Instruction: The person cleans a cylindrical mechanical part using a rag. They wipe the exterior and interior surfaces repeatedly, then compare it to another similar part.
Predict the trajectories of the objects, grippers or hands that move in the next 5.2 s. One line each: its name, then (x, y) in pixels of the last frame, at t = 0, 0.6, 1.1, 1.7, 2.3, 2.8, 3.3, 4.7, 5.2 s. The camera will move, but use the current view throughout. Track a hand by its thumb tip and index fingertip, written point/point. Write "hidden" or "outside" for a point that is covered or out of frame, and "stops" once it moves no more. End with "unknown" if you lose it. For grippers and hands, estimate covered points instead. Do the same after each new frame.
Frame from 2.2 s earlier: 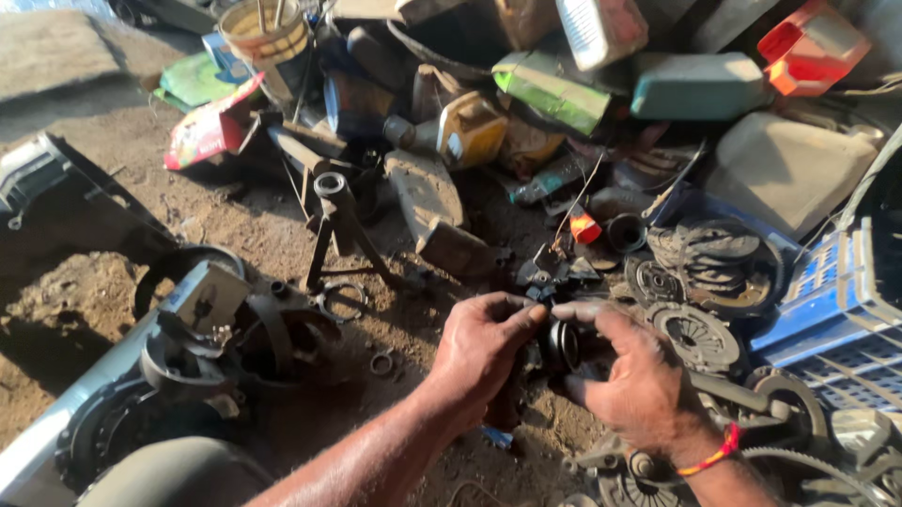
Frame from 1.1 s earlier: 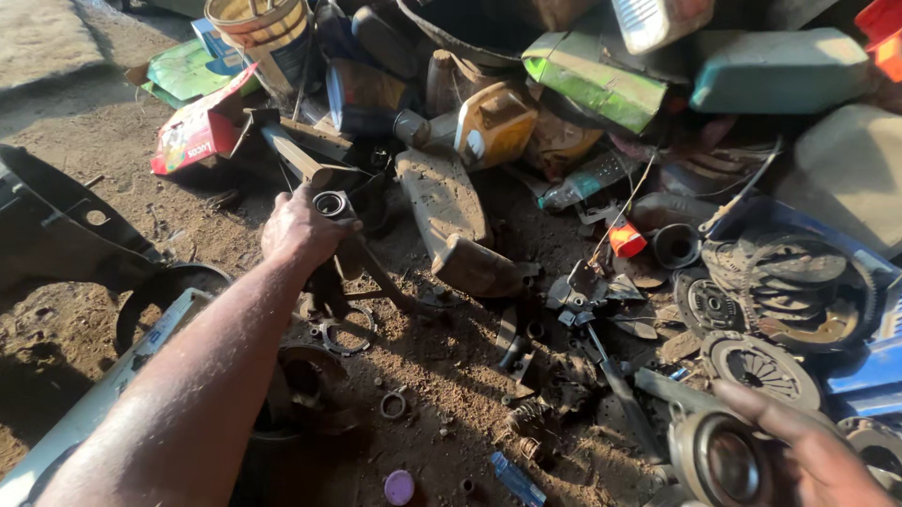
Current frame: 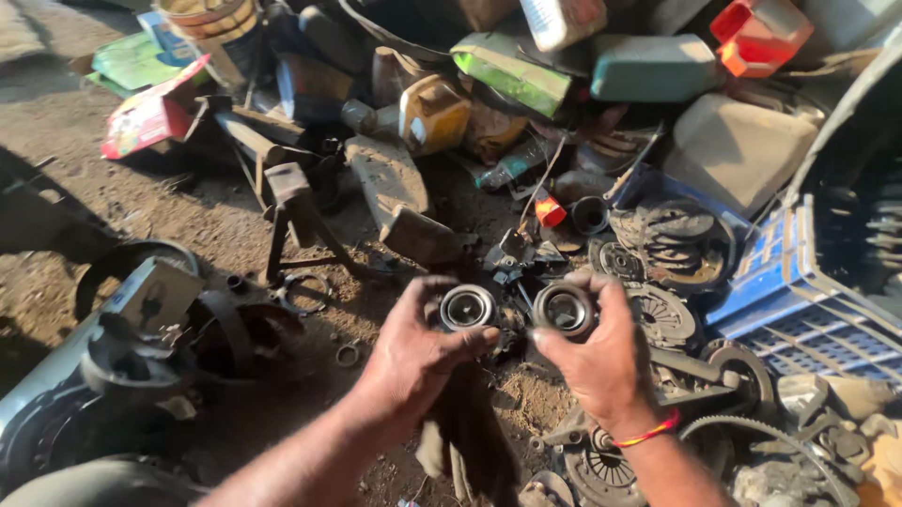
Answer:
dark worn clutch release bearing: (565, 310) (540, 308) (524, 301) (526, 303) (539, 295) (535, 297) (538, 301) (534, 295) (527, 297)
shiny clutch release bearing: (467, 308) (468, 306) (450, 297) (445, 304) (462, 295) (461, 300) (458, 301) (465, 300) (454, 301)
dark greasy rag: (468, 439) (481, 407) (463, 392) (462, 394) (467, 384) (466, 381) (459, 379) (463, 385) (465, 387)
left hand: (498, 333)/(468, 285) (506, 337)/(481, 288) (492, 329)/(461, 282) (495, 332)/(470, 279) (462, 302)/(472, 274) (451, 294)/(475, 278) (443, 293)/(464, 281) (464, 307)/(469, 285) (487, 321)/(465, 285)
right hand: (538, 332)/(568, 280) (530, 351)/(540, 276) (519, 337)/(531, 273) (547, 318)/(539, 277) (562, 317)/(554, 271) (565, 312)/(553, 270) (585, 285)/(559, 272) (560, 303)/(552, 266) (536, 329)/(539, 269)

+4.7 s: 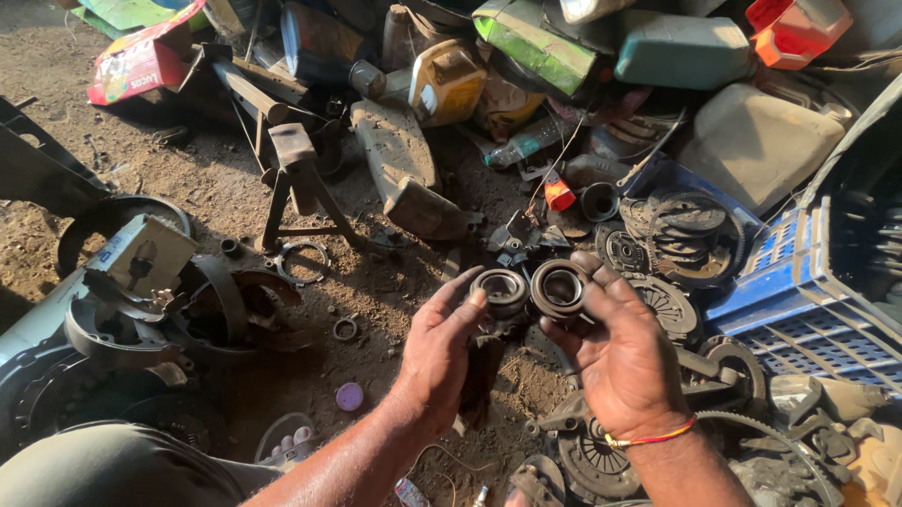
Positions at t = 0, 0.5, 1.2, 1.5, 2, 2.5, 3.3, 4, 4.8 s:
dark worn clutch release bearing: (560, 287) (553, 289) (554, 292) (556, 291) (556, 294) (552, 297) (547, 293) (564, 299) (561, 307)
shiny clutch release bearing: (499, 292) (488, 294) (476, 298) (469, 294) (474, 296) stops
left hand: (486, 296)/(487, 272) (511, 313)/(484, 272) (505, 312)/(478, 275) (490, 299)/(472, 271) (502, 306)/(480, 273) (507, 309)/(479, 274) stops
right hand: (589, 297)/(580, 257) (562, 324)/(568, 260) (562, 320)/(567, 264) (569, 312)/(572, 267) (592, 290)/(573, 264) (591, 284)/(565, 268) (559, 310)/(556, 269) (551, 320)/(564, 271) (610, 279)/(573, 278)

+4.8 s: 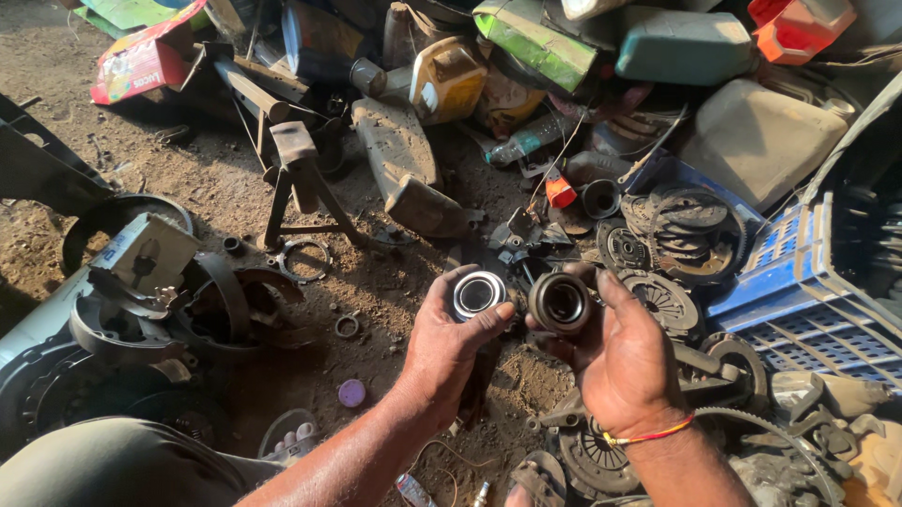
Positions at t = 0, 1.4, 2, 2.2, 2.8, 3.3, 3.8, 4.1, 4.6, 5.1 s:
dark worn clutch release bearing: (561, 303) (545, 285) (561, 286) (562, 290) (570, 299) (577, 309) (621, 297) (678, 284) (649, 320) (570, 321)
shiny clutch release bearing: (478, 296) (521, 290) (529, 293) (529, 294) (538, 299) (545, 304) (597, 278) (641, 273) (607, 309) (534, 311)
dark greasy rag: (479, 380) (481, 404) (491, 386) (493, 386) (494, 389) (499, 397) (470, 376) (457, 426) (506, 393) (480, 404)
left hand: (509, 308)/(481, 271) (529, 325)/(514, 266) (525, 307)/(519, 254) (524, 308)/(512, 250) (530, 314)/(519, 252) (541, 322)/(530, 256) (505, 305)/(489, 285) (527, 344)/(513, 318) (535, 317)/(524, 343) (533, 332)/(546, 299)
right hand: (609, 275)/(572, 275) (544, 322)/(551, 275) (550, 325)/(560, 252) (548, 329)/(562, 256) (551, 339)/(564, 262) (551, 353)/(559, 266) (633, 292)/(594, 255) (661, 313)/(655, 246) (586, 337)/(634, 251) (526, 365)/(574, 250)

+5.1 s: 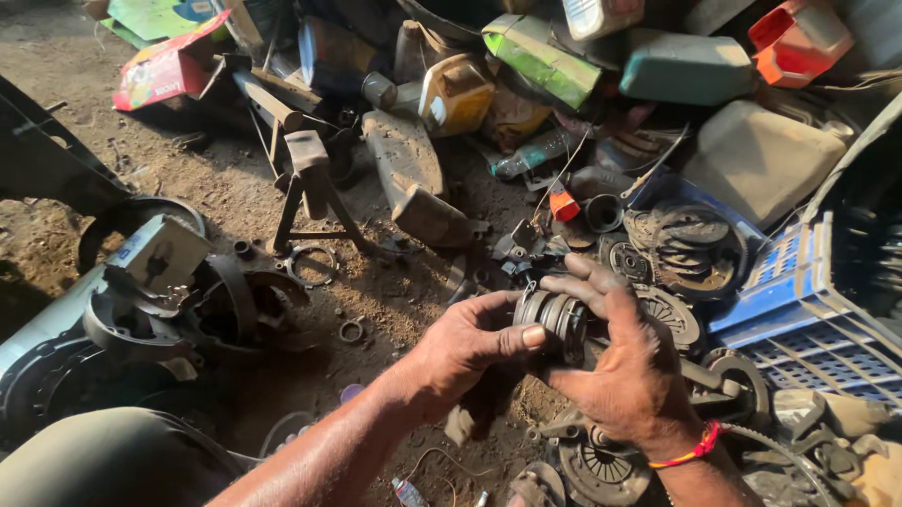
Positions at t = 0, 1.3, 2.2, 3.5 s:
dark worn clutch release bearing: (571, 324) (563, 327) (549, 311) (589, 296)
shiny clutch release bearing: (536, 314) (530, 317) (516, 303) (480, 305)
dark greasy rag: (482, 403) (487, 404) (480, 390) (481, 383)
left hand: (534, 334)/(548, 304) (529, 322)/(547, 315) (528, 318)/(540, 305) (457, 262)/(501, 297)
right hand: (527, 366)/(576, 256) (519, 373)/(561, 255) (522, 371)/(537, 270) (586, 325)/(584, 260)

